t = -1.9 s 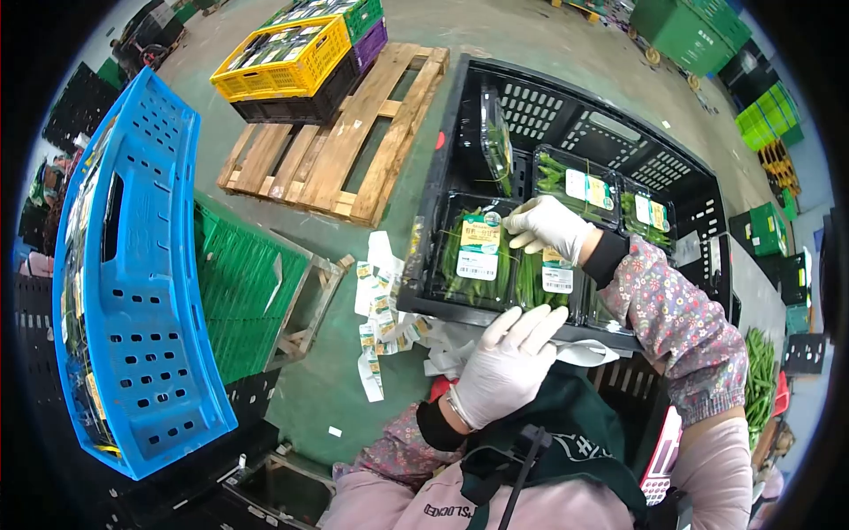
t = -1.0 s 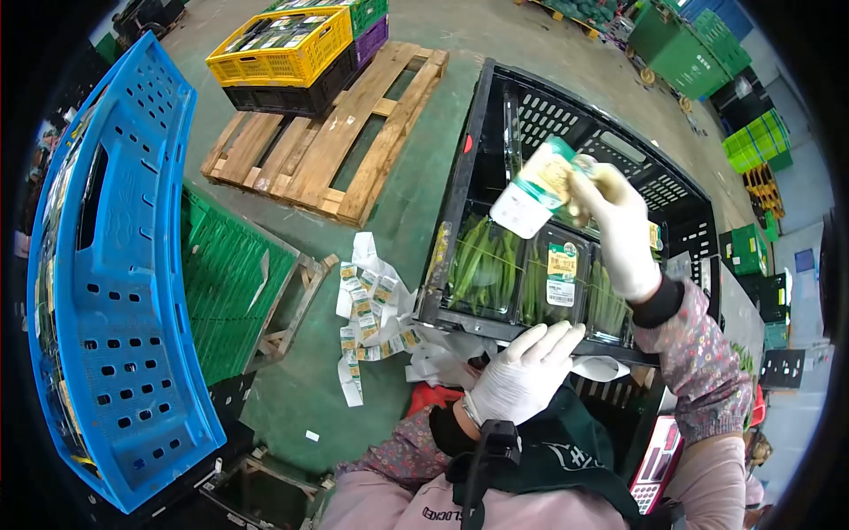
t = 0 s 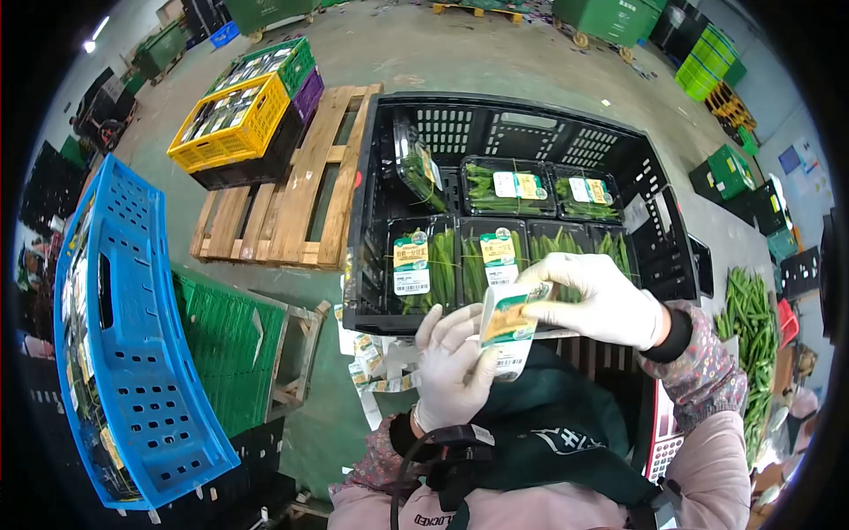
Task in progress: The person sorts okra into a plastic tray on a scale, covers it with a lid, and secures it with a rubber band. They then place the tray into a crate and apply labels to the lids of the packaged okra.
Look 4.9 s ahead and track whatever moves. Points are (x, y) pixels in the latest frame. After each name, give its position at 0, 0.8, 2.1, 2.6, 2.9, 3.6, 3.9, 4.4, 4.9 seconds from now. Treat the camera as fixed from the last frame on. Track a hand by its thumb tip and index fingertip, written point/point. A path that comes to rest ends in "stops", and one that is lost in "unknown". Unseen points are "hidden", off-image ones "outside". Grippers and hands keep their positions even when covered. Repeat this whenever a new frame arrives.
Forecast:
green, yellow and white product label: (509, 322) (578, 232) (568, 262) stops
green, yellow and white product label: hidden (505, 356) (648, 208) (625, 264) (628, 272) stops
long backing strip of labels: (507, 355) (497, 388) (527, 365) (524, 364) (544, 361) (637, 423) (606, 416) (595, 448) (624, 419)
left hand: (493, 352)/(489, 336) (500, 379)/(496, 368) (529, 386)/(525, 373) (525, 383)/(518, 373) (547, 384)/(539, 373) (627, 415)/(644, 381) (613, 395)/(607, 396) (603, 426)/(606, 404) (629, 397)/(626, 392)
right hand: (534, 315)/(520, 279) (579, 223)/(587, 209) (636, 187)/(637, 189) (617, 246)/(624, 225) (629, 217)/(614, 212) (656, 430)/(660, 416) (643, 465)/(647, 454) (611, 486)/(615, 479) (606, 482)/(608, 475)

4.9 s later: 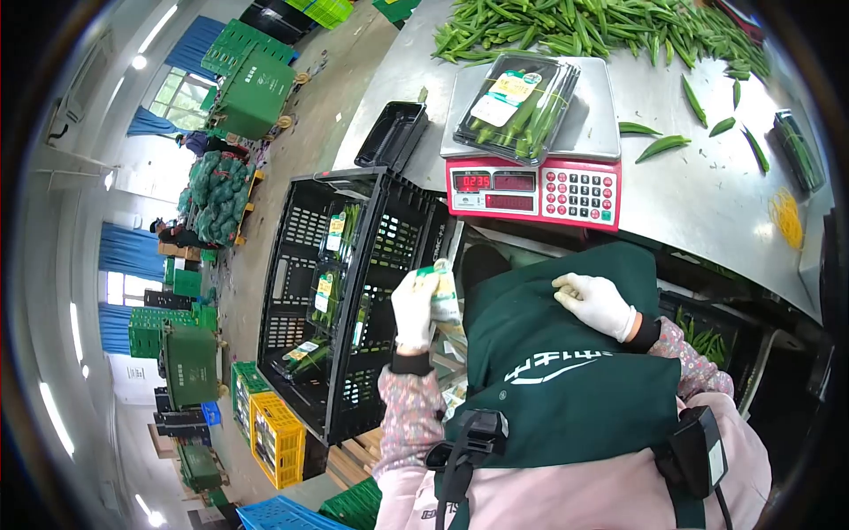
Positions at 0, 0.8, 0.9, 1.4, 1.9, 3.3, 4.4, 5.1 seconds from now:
long backing strip of labels: (442, 294) (463, 228) (469, 251) stops
lidded okra tray with label and rubber band: (517, 109) (517, 109) (517, 109) (517, 109) (517, 109) (510, 110) (512, 193) (486, 203)
left hand: (436, 276)/(437, 274) (462, 215)/(447, 212) (455, 217)/(420, 201) (380, 256)/(376, 257) (377, 267)/(372, 274) (501, 149)/(466, 157) (301, 363)/(289, 383) (290, 361)/(262, 370)
right hand: (559, 297)/(559, 287) (576, 290)/(578, 279) (592, 278)/(591, 269) (707, 223)/(704, 216) (685, 276)/(694, 217) (555, 71)/(549, 68) (525, 122)/(505, 127) (490, 162)/(476, 145)

